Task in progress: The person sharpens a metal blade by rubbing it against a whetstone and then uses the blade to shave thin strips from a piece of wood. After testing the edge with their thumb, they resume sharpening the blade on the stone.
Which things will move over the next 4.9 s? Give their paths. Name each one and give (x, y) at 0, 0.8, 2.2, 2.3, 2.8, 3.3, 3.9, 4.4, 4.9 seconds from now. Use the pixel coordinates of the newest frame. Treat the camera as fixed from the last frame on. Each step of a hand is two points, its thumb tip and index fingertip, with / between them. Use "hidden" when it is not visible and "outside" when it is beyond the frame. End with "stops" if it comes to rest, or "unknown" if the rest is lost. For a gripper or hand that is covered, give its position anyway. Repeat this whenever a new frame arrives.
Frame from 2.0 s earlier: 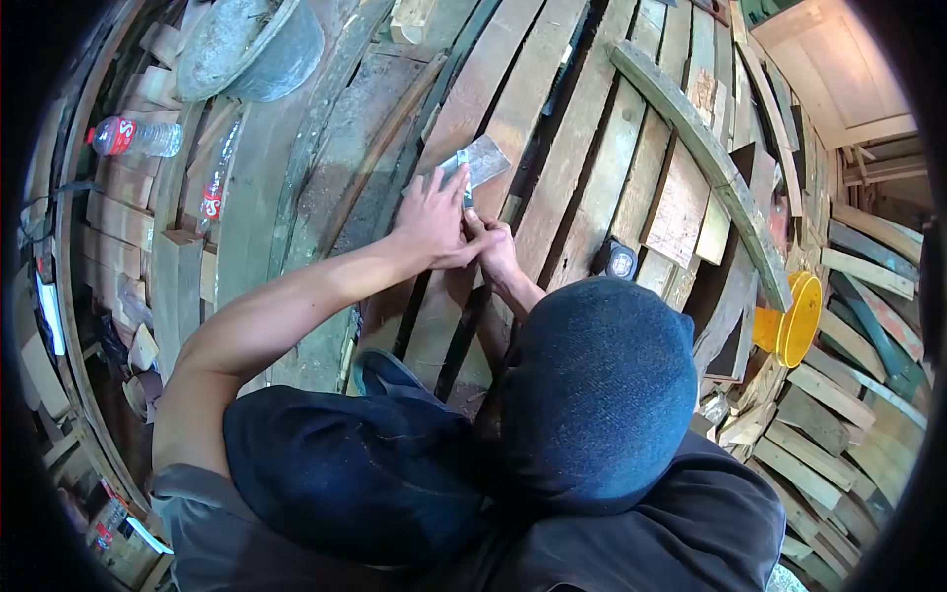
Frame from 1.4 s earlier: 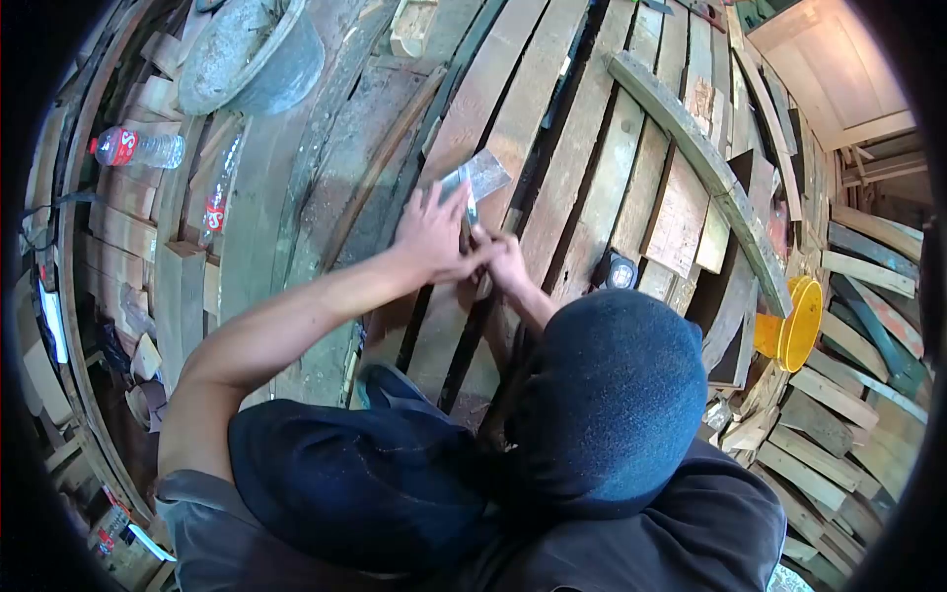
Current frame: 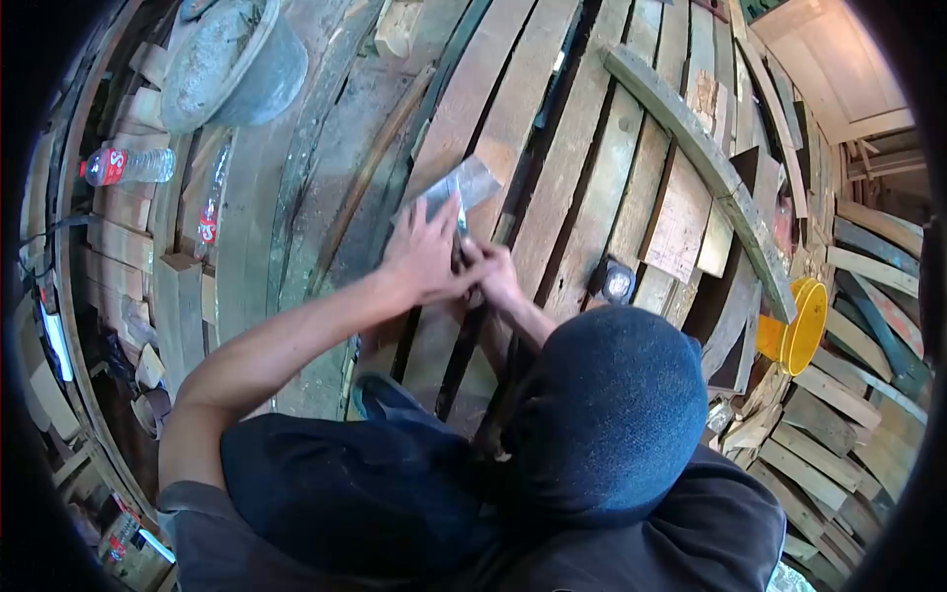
left hand: (488, 270)/(449, 195) (493, 276)/(446, 197) (499, 274)/(450, 198) (501, 282)/(450, 209) (493, 296)/(452, 216) (495, 275)/(453, 196) (492, 285)/(453, 204) (499, 271)/(454, 196) (494, 289)/(452, 214)

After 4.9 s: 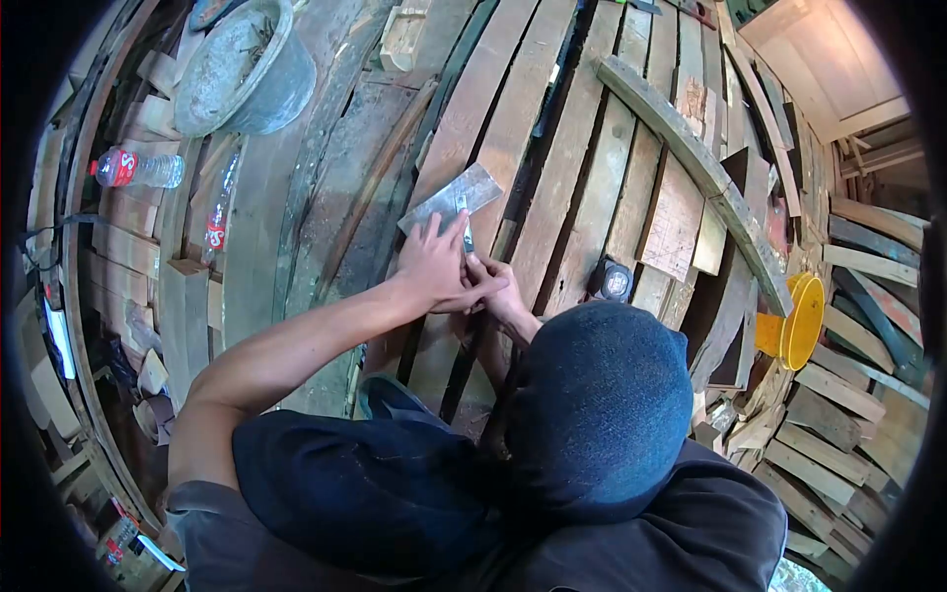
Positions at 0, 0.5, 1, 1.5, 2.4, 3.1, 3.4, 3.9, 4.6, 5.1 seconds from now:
metal blade with wooden handle: (468, 240) (467, 227) (465, 233) (466, 234) (467, 224) (468, 225) (469, 232) (493, 181) (511, 187) (508, 189)
left hand: (498, 286)/(457, 217) (498, 270)/(453, 198) (502, 275)/(456, 208) (501, 268)/(450, 209) (509, 257)/(456, 219) (506, 257)/(456, 200) (503, 268)/(458, 206) (418, 124)/(446, 153) (512, 197)/(508, 195) (499, 192)/(502, 190)
right hand: (471, 254)/(458, 271) (471, 238)/(460, 258) (464, 252)/(450, 268) (470, 245)/(461, 266) (469, 242)/(453, 250) (469, 238)/(454, 254) (470, 243)/(463, 264) (510, 212)/(515, 202) (531, 222)/(549, 195) (518, 235)/(518, 224)

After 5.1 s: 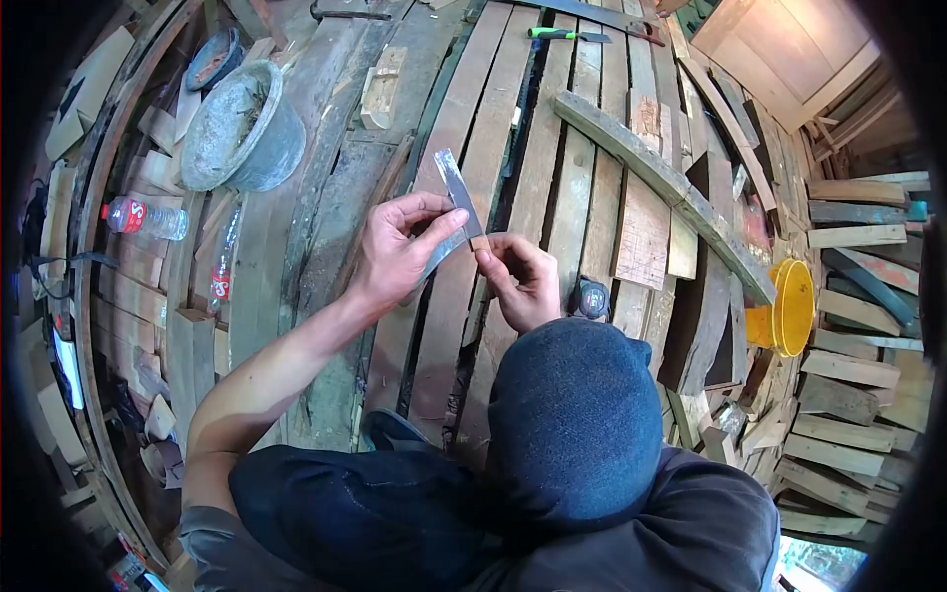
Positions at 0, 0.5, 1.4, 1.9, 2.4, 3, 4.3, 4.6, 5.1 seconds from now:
metal blade with wooden handle: (468, 216) (475, 221) (480, 233) (468, 230) (465, 224) (476, 217) stops
left hand: (458, 218)/(461, 217) (464, 222)/(466, 220) (471, 236)/(477, 220) (463, 221)/(467, 212) (456, 218)/(461, 213) (460, 210)/(465, 209) (432, 190)/(439, 200) (433, 190)/(440, 199) (455, 215)/(455, 213)
right hand: (481, 255)/(481, 247) (493, 258)/(483, 262) (511, 267)/(486, 282) (492, 264)/(459, 275) (479, 265)/(464, 257) (496, 254)/(508, 225) (492, 259)/(479, 270) stops

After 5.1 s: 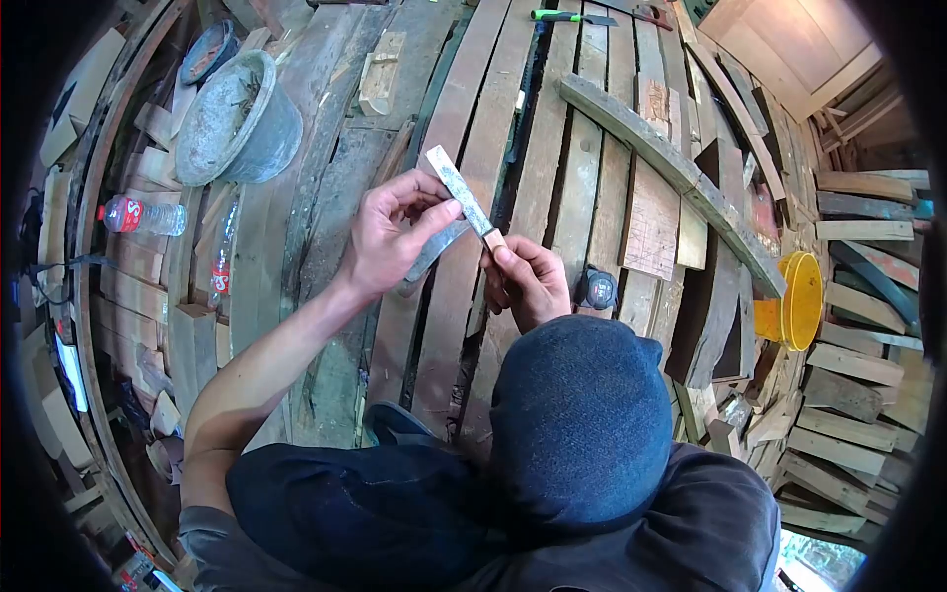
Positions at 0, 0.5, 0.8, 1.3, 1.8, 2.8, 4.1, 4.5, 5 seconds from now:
metal blade with wooden handle: (475, 215) (475, 218) (476, 220) (477, 219) (458, 212) (456, 229) (447, 247) stops
left hand: (454, 206)/(455, 204) (462, 209)/(467, 199) (455, 216)/(470, 195) (456, 218)/(467, 201) (442, 199)/(444, 200) (412, 193)/(412, 204) (426, 279)/(439, 236) (440, 284)/(439, 236) (459, 289)/(437, 244)
right hand: (498, 249)/(486, 265) (505, 250)/(494, 274) (510, 254)/(502, 278) (516, 245)/(509, 278) (480, 255)/(468, 262) (477, 259)/(475, 272) (453, 273)/(454, 283) stops

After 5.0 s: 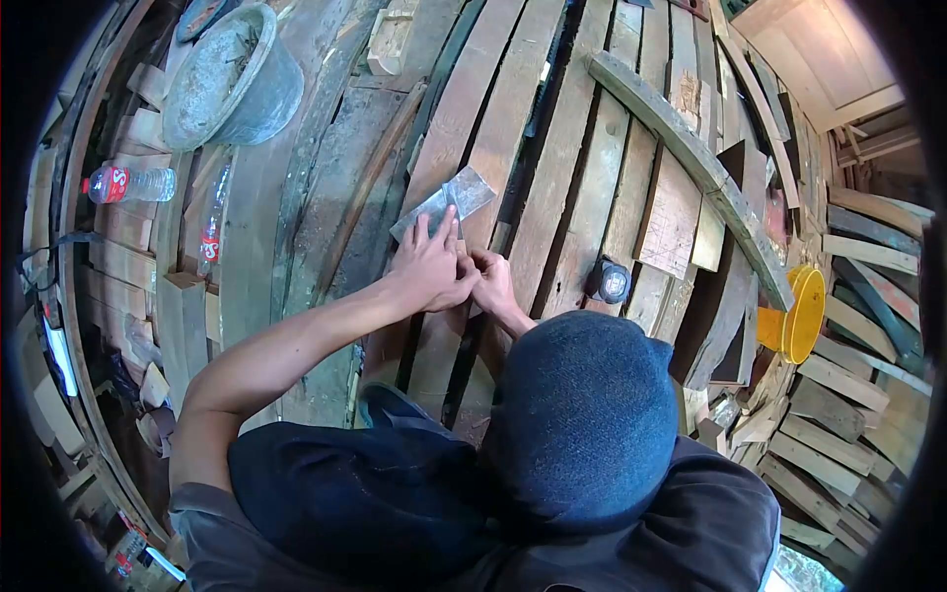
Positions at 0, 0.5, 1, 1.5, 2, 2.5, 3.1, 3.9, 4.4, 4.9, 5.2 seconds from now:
metal blade with wooden handle: (456, 226) (457, 218) (458, 245) (457, 220) (459, 247) (456, 220) (456, 221) (461, 248) stops
left hand: (468, 274)/(447, 223) (477, 264)/(446, 208) (485, 285)/(450, 228) (485, 261)/(450, 216) (481, 294)/(449, 239) (490, 274)/(448, 226) (491, 261)/(455, 224) (501, 293)/(458, 245) (499, 271)/(453, 226) (497, 288)/(453, 240) (496, 288)/(450, 232)

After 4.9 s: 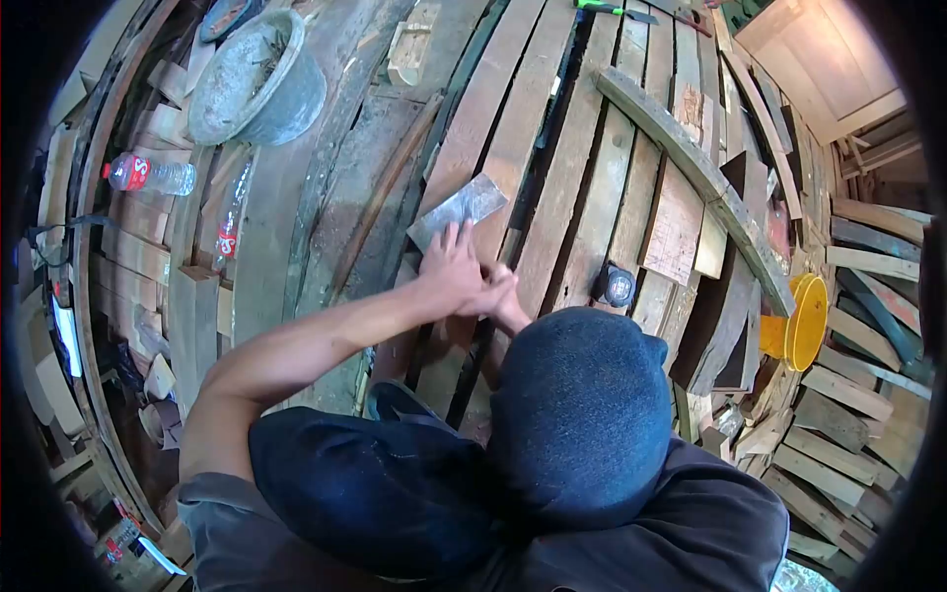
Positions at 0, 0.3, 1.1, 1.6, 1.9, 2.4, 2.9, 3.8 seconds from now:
left hand: (508, 285)/(467, 240) (507, 286)/(464, 233) (505, 281)/(465, 234) (512, 274)/(469, 232) (505, 270)/(474, 228) (499, 261)/(466, 219) (508, 263)/(468, 222) (518, 275)/(471, 221)
right hand: (464, 267)/(463, 262) (470, 268)/(471, 261) (468, 262)/(471, 262) (478, 257)/(473, 259) (478, 277)/(474, 286) (477, 279)/(476, 285) (475, 274)/(479, 286) (471, 278)/(470, 274)

